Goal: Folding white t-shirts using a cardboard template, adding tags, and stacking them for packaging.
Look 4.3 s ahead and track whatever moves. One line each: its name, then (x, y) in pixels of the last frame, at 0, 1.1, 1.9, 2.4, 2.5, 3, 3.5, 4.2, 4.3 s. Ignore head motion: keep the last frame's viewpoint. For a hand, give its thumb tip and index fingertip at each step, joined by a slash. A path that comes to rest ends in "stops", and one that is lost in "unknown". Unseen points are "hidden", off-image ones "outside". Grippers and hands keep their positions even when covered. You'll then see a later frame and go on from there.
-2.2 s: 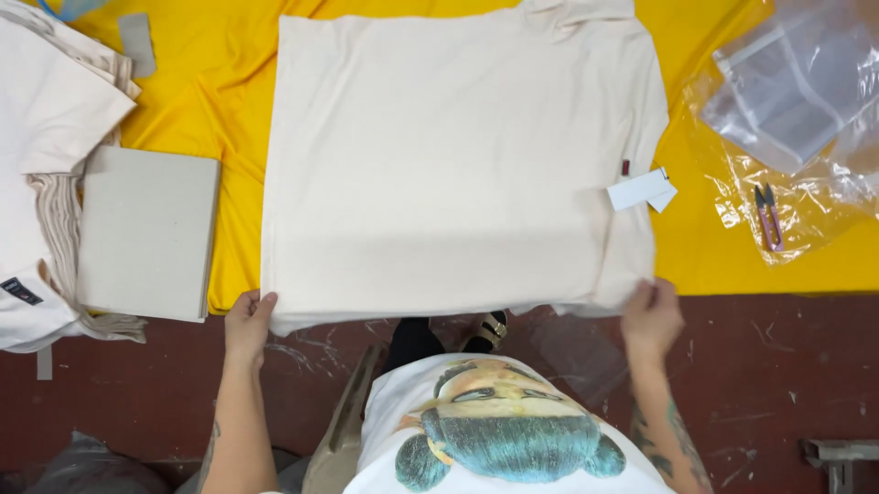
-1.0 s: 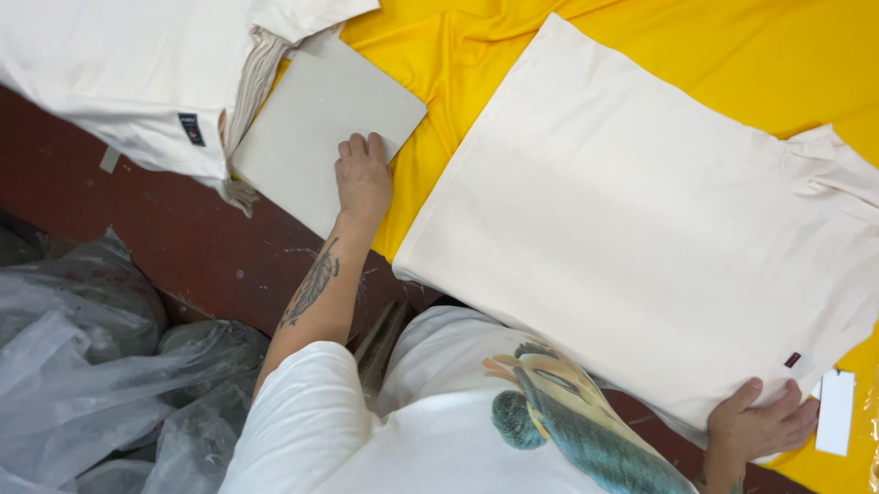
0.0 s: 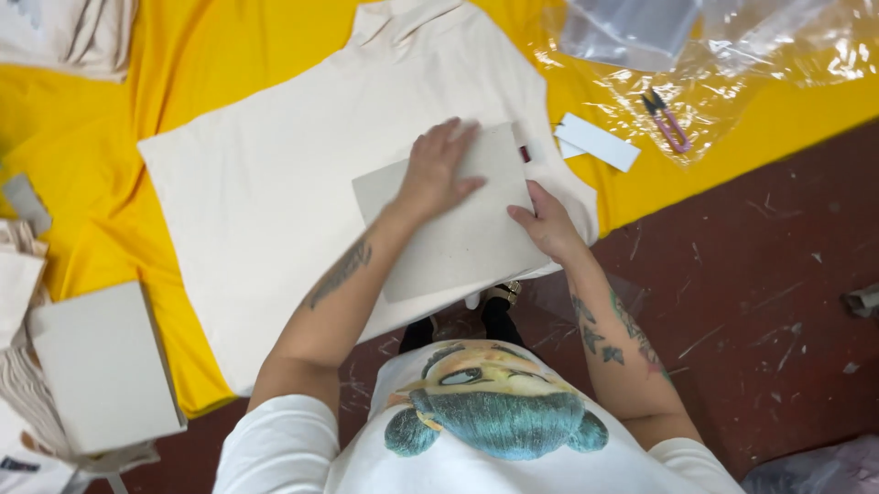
white t-shirt: (350, 192) (350, 192) (386, 233) (386, 238) (381, 238) (406, 236) (414, 231) (421, 229) (428, 230)
gray cardboard template: (453, 217) (489, 170) (557, 133) stops
left hand: (482, 183)/(478, 132) (502, 117)/(516, 78) (448, 174)/(455, 155) (502, 290)/(506, 268) (491, 282)/(497, 254) (217, 181)/(222, 172) (199, 330)/(193, 317) (181, 248)/(180, 252) (185, 251)/(173, 247)
right hand: (510, 203)/(521, 176) (476, 175)/(498, 133) (504, 169)/(514, 144) (513, 180)/(532, 149) (510, 190)/(519, 160) (537, 181)/(529, 167) (513, 177)/(535, 156) (523, 172)/(540, 157) (532, 166)/(553, 163)

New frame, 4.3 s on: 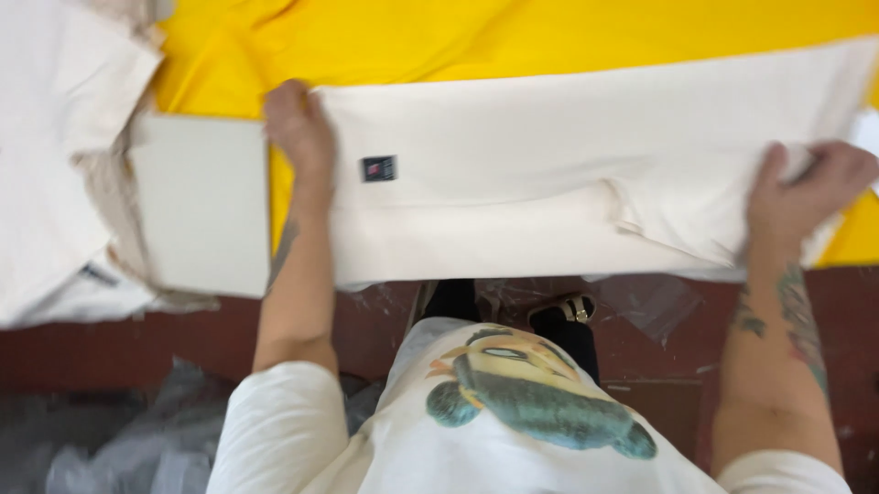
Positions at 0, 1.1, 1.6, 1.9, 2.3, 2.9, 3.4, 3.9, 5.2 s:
white t-shirt: (584, 172) hidden hidden (548, 168) stops
clear plastic bag: (652, 305) (652, 305) (675, 306) (773, 342) outside outside outside outside outside
left hand: (315, 97)/(305, 86) (602, 320)/(600, 314) (593, 308)/(591, 304) (586, 322)/(586, 314) (611, 365)/(621, 357) outside outside outside (378, 194)/(376, 180)
right hand: (783, 146)/(815, 152) (641, 313)/(636, 315) (659, 314)/(658, 317) (752, 338)/(750, 343) outside outside outside outside (783, 191)/(840, 170)

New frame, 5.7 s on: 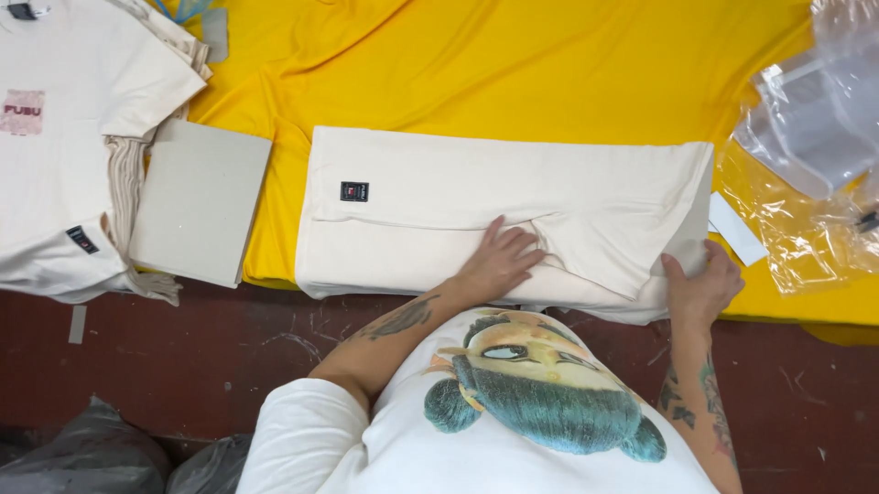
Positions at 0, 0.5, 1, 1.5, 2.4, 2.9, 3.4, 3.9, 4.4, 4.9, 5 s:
white t-shirt: (501, 220) (501, 220) (501, 220) (501, 220) (501, 220) (501, 220) (510, 209) (504, 202) (506, 197) (500, 187) (498, 187)
left hand: (528, 273)/(540, 254) (553, 266)/(584, 254) (549, 258)/(583, 247) (406, 220)/(425, 203) (572, 269)/(582, 259) (536, 326)/(514, 308) (584, 301)/(560, 291) (593, 202)/(596, 206) (322, 248)/(333, 227) (307, 198)/(306, 206) (303, 197)/(298, 202)
right hand: (668, 257)/(710, 244) (655, 270)/(708, 251) (671, 287)/(708, 253) (565, 231)/(591, 192) (612, 236)/(640, 199) (645, 222)/(659, 199) (699, 210)/(677, 202) (659, 213)/(662, 213) (664, 199)/(672, 207) stops

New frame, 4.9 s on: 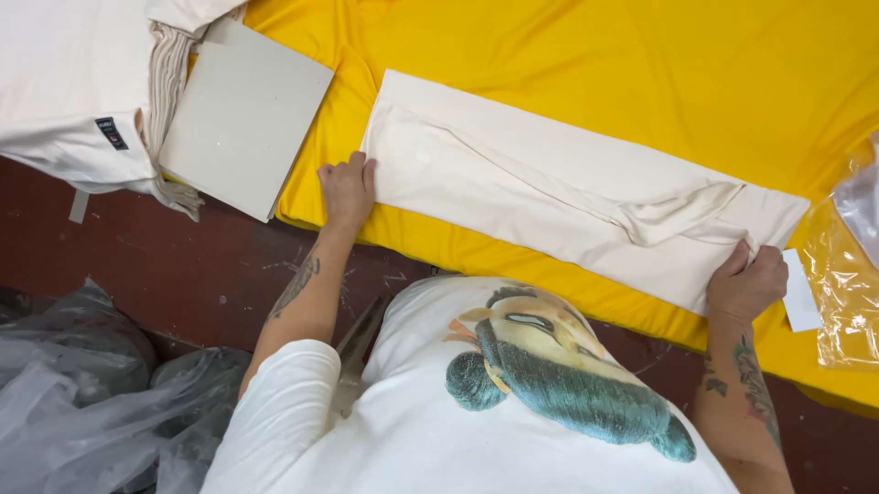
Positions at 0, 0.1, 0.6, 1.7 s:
left hand: (370, 155)/(363, 161) (365, 152)/(357, 156) (592, 229)/(608, 206) (626, 228)/(631, 213)

